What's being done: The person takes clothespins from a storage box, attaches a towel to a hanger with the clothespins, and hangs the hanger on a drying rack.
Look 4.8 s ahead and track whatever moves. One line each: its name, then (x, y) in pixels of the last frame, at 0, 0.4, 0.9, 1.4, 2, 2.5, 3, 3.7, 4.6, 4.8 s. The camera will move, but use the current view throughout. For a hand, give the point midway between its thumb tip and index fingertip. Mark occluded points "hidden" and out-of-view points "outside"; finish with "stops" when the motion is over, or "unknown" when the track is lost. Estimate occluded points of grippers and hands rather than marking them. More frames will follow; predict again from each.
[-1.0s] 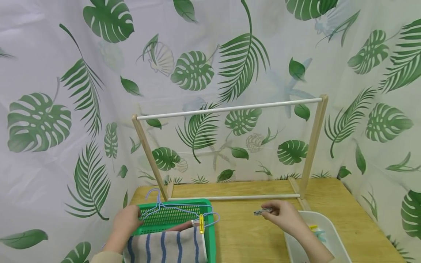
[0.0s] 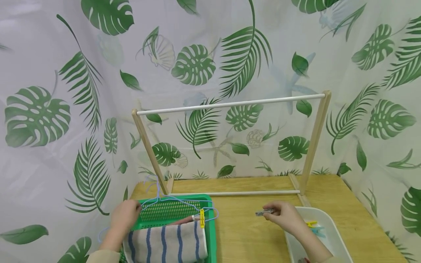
blue wire hanger: (159, 202) (159, 200) (162, 199) (165, 196) (170, 191) (173, 187) (177, 181) (183, 168) (192, 148) (198, 144)
towel with blue wavy stripes: (166, 244) (166, 243) (167, 243) (167, 243) (167, 237) (167, 236) (168, 233) (172, 223) (196, 206) (204, 205)
gray clothespin: (264, 212) (264, 212) (264, 213) (265, 213) (265, 213) (267, 208) (263, 197) (260, 192) (263, 180) (262, 178)
yellow clothespin: (202, 218) (204, 218) (205, 220) (207, 220) (210, 209) (213, 204) (216, 201) (225, 191) (248, 170) (256, 168)
left hand: (154, 204) (155, 202) (158, 201) (161, 197) (164, 190) (164, 185) (165, 181) (169, 169) (177, 151) (183, 149)
right hand: (265, 205) (266, 206) (267, 205) (267, 205) (268, 204) (270, 200) (266, 189) (264, 183) (268, 173) (268, 171)

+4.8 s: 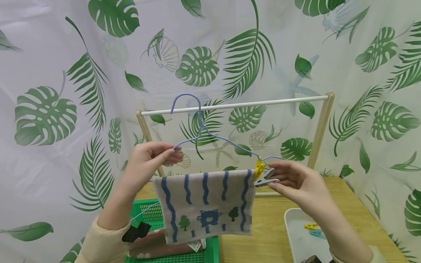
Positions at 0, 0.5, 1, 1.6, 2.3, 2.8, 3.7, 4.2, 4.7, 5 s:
blue wire hanger: (202, 145) (222, 149) (234, 150) (245, 152) (252, 150) (253, 148) (257, 148) (253, 150) (252, 151) (249, 152)
towel with blue wavy stripes: (207, 205) (222, 206) (231, 209) (237, 213) (250, 207) (254, 203) (255, 198) (257, 204) (244, 206) (240, 207)
gray clothespin: (265, 178) (259, 181) (250, 184) (227, 186) (210, 184) (206, 183) (204, 182) (202, 182) (201, 179) (199, 179)
yellow clothespin: (259, 169) hidden hidden (295, 174) (302, 171) (299, 167) (297, 164) (303, 173) (295, 171) (294, 172)
left hand: (187, 149) (204, 153) (217, 155) (225, 155) (230, 154) (232, 155) (234, 155) (232, 153) (232, 155) (229, 155)
right hand: (271, 172) (264, 176) (256, 178) (237, 182) (220, 180) (217, 180) (212, 179) (212, 178) (221, 181) (229, 176)

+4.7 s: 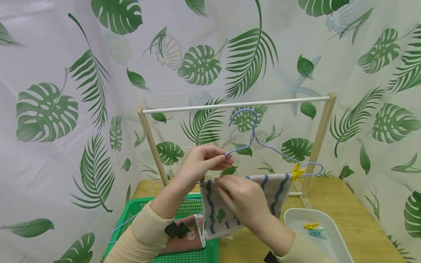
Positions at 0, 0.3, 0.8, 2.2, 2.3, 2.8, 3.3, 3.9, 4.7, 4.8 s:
blue wire hanger: (254, 151) (250, 151) (246, 152) (242, 155) (241, 155) (238, 154) (235, 153) (241, 150) (249, 142) (250, 140)
towel with blue wavy stripes: (245, 205) (241, 207) (235, 203) (237, 204) (237, 204) (235, 204) (235, 204) (240, 205) (249, 203) (251, 201)
gray clothespin: (202, 178) (200, 178) (196, 179) (194, 181) (194, 180) (192, 179) (190, 178) (195, 176) (204, 167) (206, 166)
yellow clothespin: (297, 172) (296, 172) hidden (284, 178) (284, 178) (282, 179) (284, 180) (290, 182) (298, 181) (298, 180)
left hand: (234, 155) (231, 154) (227, 155) (224, 157) (224, 157) (221, 156) (219, 155) (214, 157) (215, 150) (216, 149)
right hand: (222, 180) (231, 175) (249, 159) (272, 150) (272, 152) (271, 160) (271, 159) (276, 157) (285, 149) (285, 148)

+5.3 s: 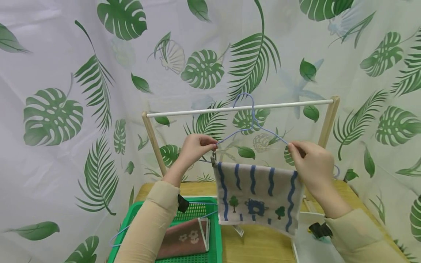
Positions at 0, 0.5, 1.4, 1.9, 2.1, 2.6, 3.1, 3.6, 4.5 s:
blue wire hanger: (255, 135) (251, 131) (247, 141) (246, 144) stops
towel with blue wavy stripes: (258, 197) (259, 190) (257, 201) (250, 199) (246, 197) (240, 194) (236, 195) (236, 195) (239, 191)
gray clothespin: (214, 159) (215, 154) (216, 163) (216, 158) hidden hidden hidden hidden (223, 147)
yellow clothespin: hidden hidden hidden hidden (274, 191) (264, 193) (255, 197) (256, 196) (266, 193)
left hand: (223, 143) (224, 138) (224, 147) (224, 146) (227, 144) (232, 142) (234, 143) (233, 145) (218, 162)
right hand: (289, 144) (284, 137) (276, 148) (272, 157) (270, 161) (261, 164) (254, 169) (257, 174) (271, 182)

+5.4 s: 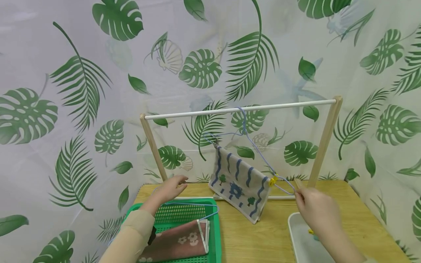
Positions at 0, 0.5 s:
left hand: (196, 177) (184, 184)
right hand: (296, 189) (304, 200)

